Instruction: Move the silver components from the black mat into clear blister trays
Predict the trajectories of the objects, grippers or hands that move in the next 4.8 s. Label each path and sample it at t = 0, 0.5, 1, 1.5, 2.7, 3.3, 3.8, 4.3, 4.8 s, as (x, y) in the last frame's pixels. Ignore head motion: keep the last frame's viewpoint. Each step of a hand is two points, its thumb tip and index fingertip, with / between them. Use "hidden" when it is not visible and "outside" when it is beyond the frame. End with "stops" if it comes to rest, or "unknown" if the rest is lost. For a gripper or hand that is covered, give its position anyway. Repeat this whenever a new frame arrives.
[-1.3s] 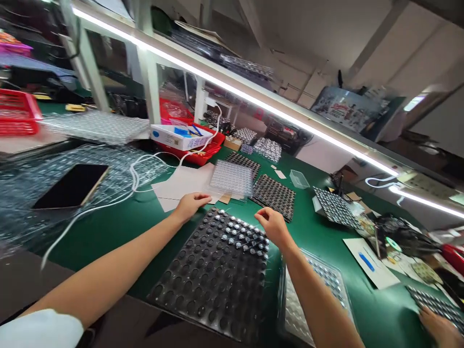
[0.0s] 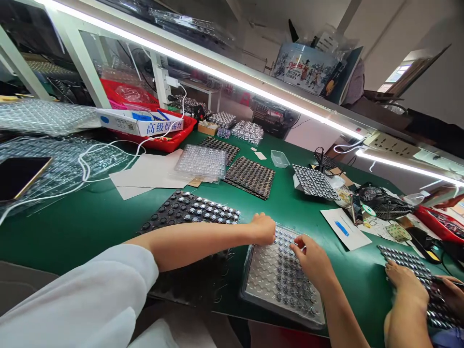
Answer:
small round silver component: hidden hidden (176, 195) (180, 196) (273, 240) hidden hidden hidden hidden
small round silver component: hidden hidden (186, 195) (218, 202) (288, 247) hidden hidden hidden hidden
small round silver component: hidden hidden hidden hidden hidden hidden (186, 214) (187, 212) (179, 206)
small round silver component: hidden hidden hidden hidden hidden hidden hidden (191, 218) (249, 222)
left hand: (274, 238)/(272, 237) (216, 204)/(218, 201) (179, 198)/(181, 196) (180, 197)/(183, 198) (272, 244)/(272, 245) (266, 244)/(266, 233) (183, 216)/(186, 214) (186, 217)/(185, 217) (179, 207)/(179, 210)
right hand: (293, 244)/(294, 244) (257, 221)/(257, 220) (184, 193)/(187, 194) (220, 201)/(221, 204) (290, 247)/(291, 245) (277, 235)/(281, 233) (209, 221)/(208, 223) (193, 218)/(195, 221) (251, 222)/(253, 225)

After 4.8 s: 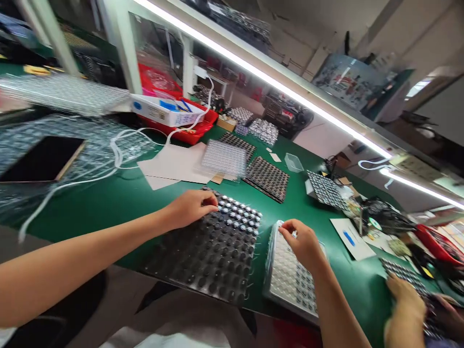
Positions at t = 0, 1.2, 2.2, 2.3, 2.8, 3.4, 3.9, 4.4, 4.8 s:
small round silver component: (218, 206) (294, 251) hidden hidden hidden hidden hidden hidden hidden
small round silver component: (280, 228) (304, 251) hidden hidden hidden hidden hidden hidden hidden
small round silver component: hidden hidden (232, 220) (233, 221) (236, 220) (293, 258) hidden hidden hidden
small round silver component: hidden hidden (237, 226) (242, 229) (309, 264) (303, 263) hidden hidden hidden
left hand: (218, 207)/(216, 209) (296, 259)/(292, 248) (233, 224)/(230, 222) (233, 223)/(229, 222) (237, 222)/(233, 221) (292, 261)/(290, 262) (285, 259)/(285, 249) (247, 232)/(246, 230) (246, 231)/(244, 230)
right hand: (283, 229)/(282, 232) (306, 251)/(305, 250) (240, 226)/(240, 227) (245, 228)/(245, 231) (310, 264)/(308, 266) (306, 263)/(306, 265) (306, 262)/(304, 259) (254, 230)/(252, 231) (257, 232)/(258, 234)

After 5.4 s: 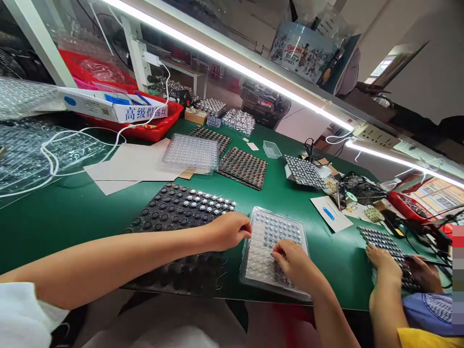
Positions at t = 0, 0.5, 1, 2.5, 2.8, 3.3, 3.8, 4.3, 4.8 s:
small round silver component: (251, 233) (269, 247) hidden hidden hidden hidden hidden hidden hidden
small round silver component: hidden hidden hidden (186, 202) (183, 196) (265, 248) (267, 260) hidden hidden
small round silver component: hidden hidden hidden (230, 224) (279, 243) (272, 260) (286, 267) hidden hidden
left hand: (249, 235)/(249, 237) (267, 249)/(266, 250) (250, 236)/(249, 231) (185, 204)/(184, 208) (184, 196)/(186, 199) (262, 248)/(256, 250) (265, 273)/(263, 267) (196, 206)/(199, 201) (194, 207)/(193, 205)
right hand: (278, 252)/(277, 258) (282, 248)/(281, 252) (275, 244)/(274, 242) (232, 224)/(232, 228) (282, 243)/(277, 244) (275, 261)/(271, 260) (292, 276)/(285, 265) (250, 232)/(245, 229) (203, 210)/(202, 208)

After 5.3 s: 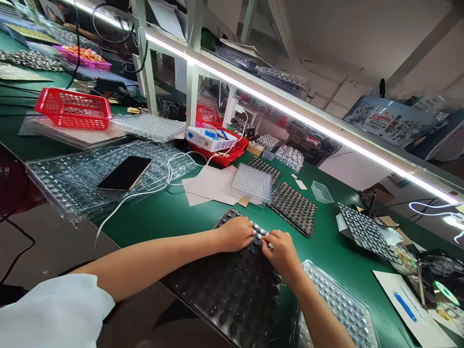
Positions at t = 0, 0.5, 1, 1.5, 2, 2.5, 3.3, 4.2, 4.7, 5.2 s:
small round silver component: (253, 235) (267, 252) outside hidden hidden hidden hidden hidden hidden hidden
small round silver component: (263, 241) (354, 347) outside hidden hidden hidden hidden hidden hidden hidden
small round silver component: hidden hidden hidden hidden (268, 249) (268, 246) (269, 245) (299, 301) outside hidden
small round silver component: hidden hidden hidden hidden (278, 257) (272, 249) outside outside hidden hidden
left hand: (253, 240)/(249, 239) (267, 253)/(266, 254) outside outside (266, 253)/(266, 250) (266, 251)/(262, 248) (270, 249)/(263, 250) (299, 300)/(297, 300) outside (274, 255)/(276, 252)
right hand: (265, 241)/(262, 243) outside/(351, 347) outside outside (281, 265)/(277, 263) (275, 254)/(272, 256) outside outside outside unknown

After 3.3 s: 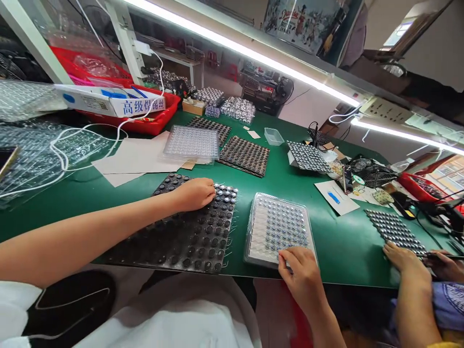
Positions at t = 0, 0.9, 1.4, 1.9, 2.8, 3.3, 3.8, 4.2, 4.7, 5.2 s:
small round silver component: (215, 192) (239, 221) (269, 250) hidden hidden hidden hidden hidden hidden hidden
small round silver component: hidden hidden hidden hidden (190, 181) (192, 182) (225, 187) (262, 201) hidden hidden
small round silver component: hidden hidden hidden hidden (198, 184) (210, 185) (269, 203) (268, 210) hidden hidden
left hand: (214, 195)/(210, 198) (238, 221)/(238, 222) (267, 253)/(265, 254) (214, 197)/(216, 194) (190, 185)/(188, 187) (190, 182)/(188, 186) (223, 186)/(224, 191) (259, 203)/(256, 205) (258, 221)/(258, 209) (197, 180)/(199, 180)
right hand: (284, 258)/(279, 255) (291, 273)/(288, 259) (297, 275)/(295, 261) unknown

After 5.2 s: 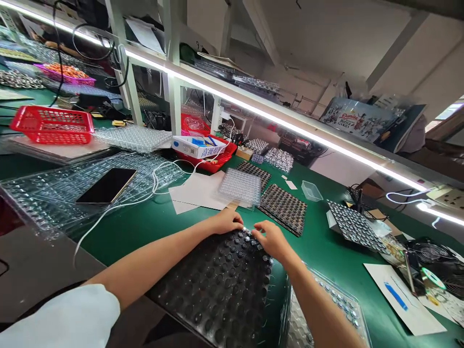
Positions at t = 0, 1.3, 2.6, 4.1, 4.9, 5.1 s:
small round silver component: (243, 227) (291, 269) hidden hidden hidden hidden
small round silver component: (252, 232) (307, 291) hidden hidden hidden hidden
small round silver component: hidden hidden (252, 235) (301, 293) (301, 285) hidden
small round silver component: hidden hidden (257, 237) (317, 299) (312, 285) hidden
left hand: (242, 227)/(242, 227) (291, 270)/(289, 268) (252, 233)/(251, 232) (301, 296)/(298, 296) (303, 292)/(300, 281) (278, 254)/(277, 249)
right hand: (254, 232)/(254, 230) (310, 291)/(311, 300) (261, 237)/(260, 235) (318, 301)/(321, 301) (314, 285)/(313, 283) (301, 268)/(300, 266)

